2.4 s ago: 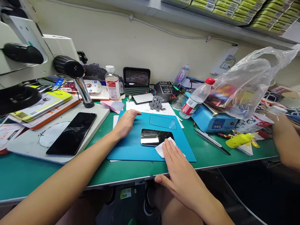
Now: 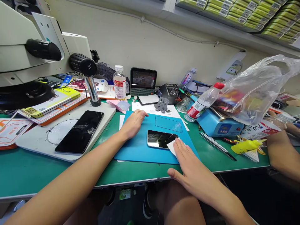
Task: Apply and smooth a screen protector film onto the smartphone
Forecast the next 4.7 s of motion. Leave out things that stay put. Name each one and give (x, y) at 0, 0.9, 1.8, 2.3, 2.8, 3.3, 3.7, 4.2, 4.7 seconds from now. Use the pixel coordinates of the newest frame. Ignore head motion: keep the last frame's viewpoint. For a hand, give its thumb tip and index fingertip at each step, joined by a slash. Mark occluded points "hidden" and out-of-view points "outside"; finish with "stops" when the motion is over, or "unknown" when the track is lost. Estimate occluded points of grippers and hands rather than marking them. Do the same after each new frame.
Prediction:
white cleaning wipe: (175, 147) (154, 143) (178, 150) (153, 139) (161, 136) (168, 134) (155, 134) (156, 138) (154, 141)
left hand: (144, 110)/(150, 117) (144, 110)/(149, 117) (144, 111)/(150, 117) (142, 108)/(149, 116) (142, 108)/(148, 116) (144, 110)/(148, 117) (147, 113)/(148, 118) (153, 124)/(155, 126) (151, 131)/(155, 130)
right hand: (168, 171)/(173, 141) (136, 182)/(144, 142) (173, 191)/(172, 151) (139, 172)/(144, 140) (159, 149)/(163, 131) (156, 153)/(165, 132) (132, 155)/(145, 130) (130, 158)/(142, 131) (145, 159)/(142, 139)

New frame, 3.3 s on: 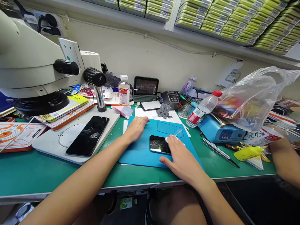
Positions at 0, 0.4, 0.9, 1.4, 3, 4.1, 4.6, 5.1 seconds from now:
white cleaning wipe: (170, 139) (157, 139) (157, 143) (156, 145) (179, 144) (181, 143) (164, 140) (178, 140)
left hand: (146, 116)/(150, 123) (150, 119)/(150, 124) (155, 130)/(157, 131) (153, 136)/(157, 135) (172, 162)/(175, 145) (185, 164)/(187, 145) (164, 157)/(161, 139) unknown
right hand: (158, 157)/(166, 137) (135, 159)/(147, 135) (134, 162)/(144, 136) (148, 162)/(145, 143) (161, 151)/(161, 136) (166, 147)/(162, 136) (150, 164)/(141, 149) (164, 144)/(165, 134)

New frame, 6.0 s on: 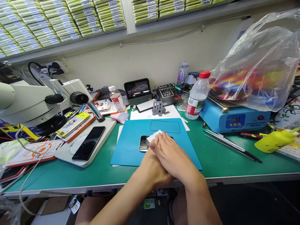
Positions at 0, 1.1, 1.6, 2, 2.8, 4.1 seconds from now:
white cleaning wipe: (155, 137) (151, 141) (160, 136) (146, 140) (137, 140) (152, 134)
left hand: (180, 165)/(179, 142) (173, 173)/(172, 146) (177, 163)/(176, 142) unknown
right hand: (150, 143)/(157, 132) (141, 155)/(150, 142) (146, 146)/(158, 134) (136, 148)/(148, 133) (124, 152)/(136, 137) (141, 141)/(148, 132)

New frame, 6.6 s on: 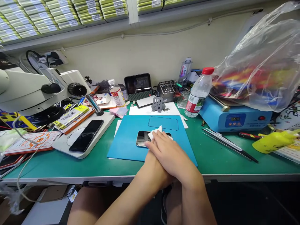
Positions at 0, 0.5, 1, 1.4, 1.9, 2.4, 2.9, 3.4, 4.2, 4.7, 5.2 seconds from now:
white cleaning wipe: (157, 132) (145, 129) (129, 136) (142, 142) (139, 121) (134, 120) stops
clear screen protector: (163, 123) (163, 123) (163, 123) (163, 123) (161, 123) (147, 112) (149, 114) (137, 114) (147, 106) (151, 110) (149, 119)
right hand: (146, 141)/(150, 134) (135, 136)/(140, 129) (119, 155)/(124, 142) (155, 118)/(157, 116) (157, 126)/(155, 114) (143, 111)/(142, 101) (143, 122)/(142, 103) (140, 139)/(135, 110) (153, 117)/(155, 92) (148, 117)/(150, 98) (149, 123)/(149, 111)

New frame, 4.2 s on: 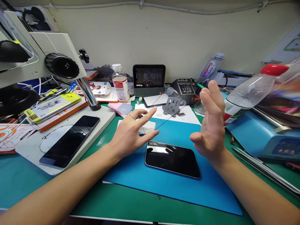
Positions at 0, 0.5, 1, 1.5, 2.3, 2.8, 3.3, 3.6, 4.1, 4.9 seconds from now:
clear screen protector: (165, 109) (168, 115) (164, 127) (168, 135) (171, 142) (173, 157) (169, 154) (169, 156) stops
left hand: (156, 131)/(156, 107) (156, 134)/(159, 118) (155, 137)/(157, 124) (160, 151)/(163, 137) (159, 153)/(161, 135) (157, 181)/(165, 139) (151, 170)/(155, 142) (151, 170)/(155, 143) stops
right hand: (191, 134)/(201, 91) (173, 129)/(176, 98) (167, 134)/(167, 117) (177, 143)/(176, 129) (181, 157)/(179, 129) (186, 171)/(183, 145) (182, 170)/(180, 143) (183, 172)/(181, 141) (185, 174)/(182, 144) (185, 176)/(181, 144)

